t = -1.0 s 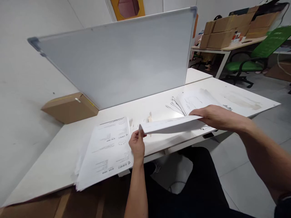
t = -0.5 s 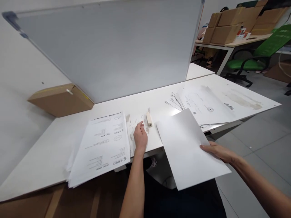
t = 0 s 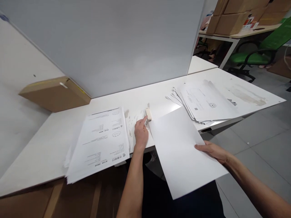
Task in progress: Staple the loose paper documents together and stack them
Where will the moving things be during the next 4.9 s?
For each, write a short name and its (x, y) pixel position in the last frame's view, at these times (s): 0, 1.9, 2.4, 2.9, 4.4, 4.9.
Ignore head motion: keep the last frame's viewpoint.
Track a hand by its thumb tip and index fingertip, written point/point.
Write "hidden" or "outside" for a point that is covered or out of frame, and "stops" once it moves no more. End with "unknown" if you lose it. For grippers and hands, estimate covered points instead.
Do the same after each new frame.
blank white paper set: (186, 151) (165, 131) (130, 138) (98, 145) stops
printed certificate paper set: (206, 100) (206, 100) (206, 100) (206, 100) (184, 105) (175, 118)
right hand: (194, 146)/(191, 149) (180, 129)/(176, 127) unknown

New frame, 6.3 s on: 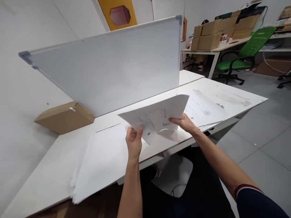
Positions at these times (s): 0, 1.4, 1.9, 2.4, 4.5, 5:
printed certificate paper set: (156, 118) (147, 117) (160, 138) (179, 139) hidden (106, 158)
left hand: (142, 128)/(139, 123) (137, 128)/(123, 119) (151, 143)/(150, 140) (145, 134)/(145, 134) unknown
right hand: (170, 118)/(168, 116) (180, 113)/(176, 115) (186, 121)/(184, 126) (191, 138)/(192, 143) unknown

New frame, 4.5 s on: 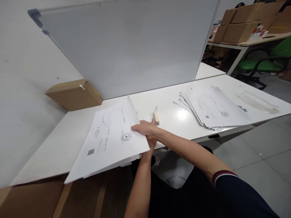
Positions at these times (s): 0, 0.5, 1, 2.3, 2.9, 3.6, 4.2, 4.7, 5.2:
printed certificate paper set: (216, 107) (216, 107) (217, 105) (185, 127) (184, 129) (186, 129) (187, 128) (182, 132) (180, 134)

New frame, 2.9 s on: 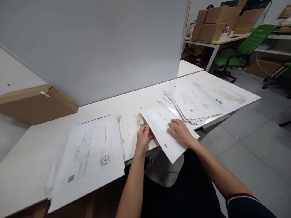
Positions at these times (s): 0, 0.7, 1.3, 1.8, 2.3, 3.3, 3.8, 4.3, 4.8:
printed certificate paper set: (167, 130) (169, 130) (170, 129) (165, 133) (163, 135) (163, 131) (160, 128) (164, 131) (153, 108)
left hand: (150, 124)/(151, 125) (153, 126)/(148, 121) (152, 125)/(149, 123) (149, 130)/(145, 122) (146, 131)/(140, 123) (144, 130)/(144, 130) (139, 130)/(138, 132) (144, 129)/(140, 128) (136, 123)/(125, 120)
right hand: (168, 129)/(168, 125) (169, 130)/(168, 126) (169, 129)/(169, 127) (167, 125)/(173, 113) (168, 125)/(171, 116) (178, 119)/(178, 123) (180, 119)/(178, 124) (177, 123)/(174, 120) (176, 110)/(173, 109)

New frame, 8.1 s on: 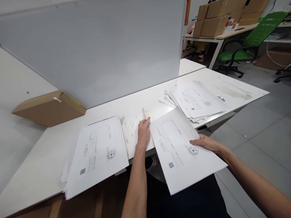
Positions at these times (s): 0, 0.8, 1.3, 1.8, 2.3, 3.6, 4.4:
printed certificate paper set: (184, 148) (189, 143) (143, 151) (94, 159) stops
printed certificate paper set: (199, 100) (199, 100) (199, 100) (199, 100) (199, 99) (171, 126) (148, 104)
left hand: (146, 126)/(150, 118) (145, 129)/(150, 119) (148, 126)/(149, 120) (145, 127)/(146, 120) (134, 127)/(131, 120) (158, 126)/(158, 123) (134, 120)/(128, 111)
right hand: (190, 142)/(189, 147) (196, 139)/(195, 141) unknown

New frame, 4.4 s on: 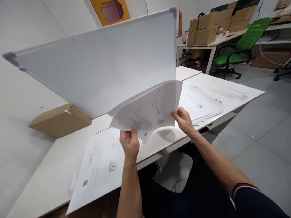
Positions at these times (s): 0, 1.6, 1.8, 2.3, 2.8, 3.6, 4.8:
printed certificate paper set: (148, 110) (160, 129) (159, 128) (161, 128) (186, 161) (187, 158) (182, 151)
left hand: (136, 125)/(131, 118) (147, 140)/(146, 138) (146, 139)/(145, 138) (137, 137)/(135, 136) (148, 132)/(148, 132) (138, 135)/(139, 129) (146, 137)/(151, 127)
right hand: (172, 112)/(173, 113) (187, 112)/(184, 118) (186, 113)/(184, 118) (185, 119)/(189, 125) (197, 151)/(195, 157) (194, 149)/(195, 154) (191, 146)/(193, 151)

